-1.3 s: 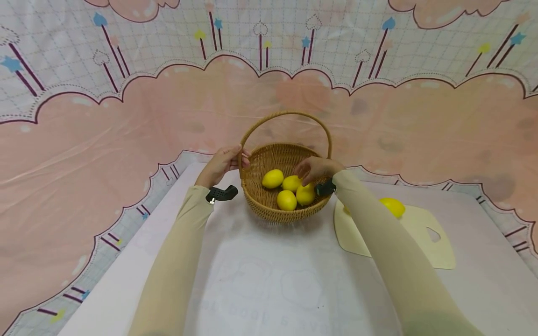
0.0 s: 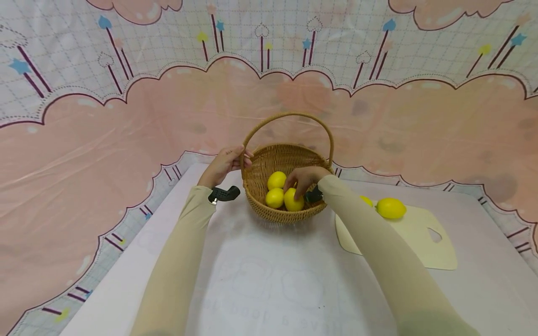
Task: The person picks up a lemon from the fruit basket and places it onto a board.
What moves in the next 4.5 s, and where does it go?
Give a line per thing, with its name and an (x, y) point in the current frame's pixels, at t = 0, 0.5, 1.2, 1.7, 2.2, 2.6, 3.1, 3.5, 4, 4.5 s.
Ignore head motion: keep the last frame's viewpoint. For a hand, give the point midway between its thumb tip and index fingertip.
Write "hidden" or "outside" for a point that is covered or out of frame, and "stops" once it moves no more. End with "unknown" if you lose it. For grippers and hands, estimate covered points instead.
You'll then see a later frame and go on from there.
yellow lemon: (293, 200) (293, 199) (286, 200) (287, 201) (285, 202) (286, 202) (287, 202) (287, 203) (283, 198) (284, 182)
right hand: (284, 195) (285, 197) (280, 198) (280, 199) (278, 200) (280, 202) (281, 202) (280, 203) (278, 196) (278, 180)

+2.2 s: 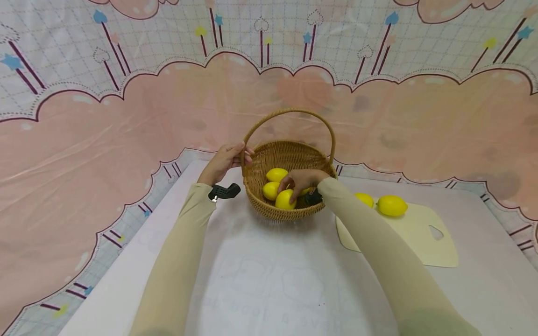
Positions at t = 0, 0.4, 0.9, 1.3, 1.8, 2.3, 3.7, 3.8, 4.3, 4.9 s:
yellow lemon: (286, 200) (287, 200) (287, 200) (288, 201) (284, 196) (284, 180) (365, 175) (372, 176) (406, 188) (432, 206)
right hand: (279, 198) (280, 200) (282, 201) (280, 201) (278, 195) (278, 178) (359, 175) (367, 176) (402, 188) (428, 205)

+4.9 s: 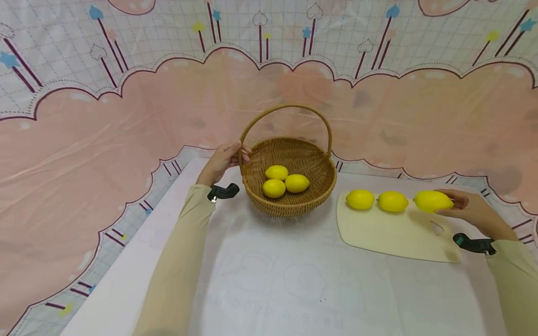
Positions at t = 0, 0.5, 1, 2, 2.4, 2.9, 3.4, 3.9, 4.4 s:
right hand: (429, 201) (429, 207) (425, 205) (424, 205) (427, 203) (432, 193) (415, 176) (378, 161) (335, 157)

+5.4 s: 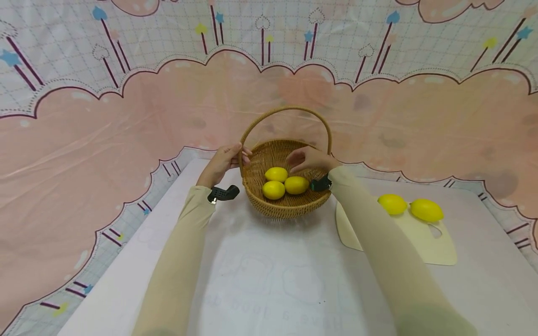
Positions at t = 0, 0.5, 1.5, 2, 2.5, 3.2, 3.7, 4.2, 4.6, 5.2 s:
right hand: (283, 166) (286, 171) (292, 183) (293, 187) (292, 191) (296, 192) (293, 191) stops

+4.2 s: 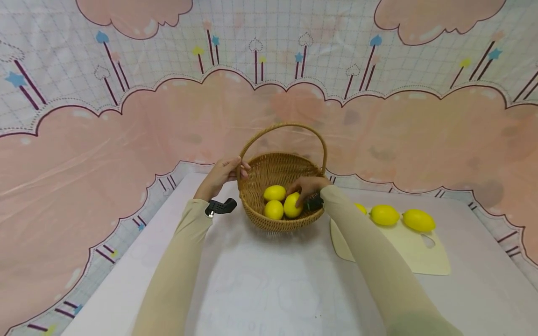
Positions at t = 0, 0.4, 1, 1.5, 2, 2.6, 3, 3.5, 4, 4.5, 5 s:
yellow lemon: (293, 205) (293, 206) (293, 204) (292, 198) (294, 192) (298, 181) (306, 179) (334, 190) (353, 211) (353, 225) (353, 230)
right hand: (284, 201) (286, 203) (286, 202) (286, 196) (288, 189) (292, 179) (302, 179) (330, 190) (347, 210) (349, 224) (349, 229)

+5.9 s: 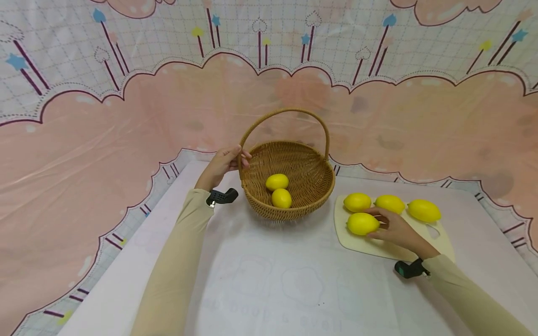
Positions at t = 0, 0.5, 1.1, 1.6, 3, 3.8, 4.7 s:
yellow lemon: (362, 224) (360, 223) (358, 225) (357, 225) (351, 230) stops
right hand: (359, 223) (358, 222) (355, 222) (357, 222) (333, 172) (281, 168) (274, 191)

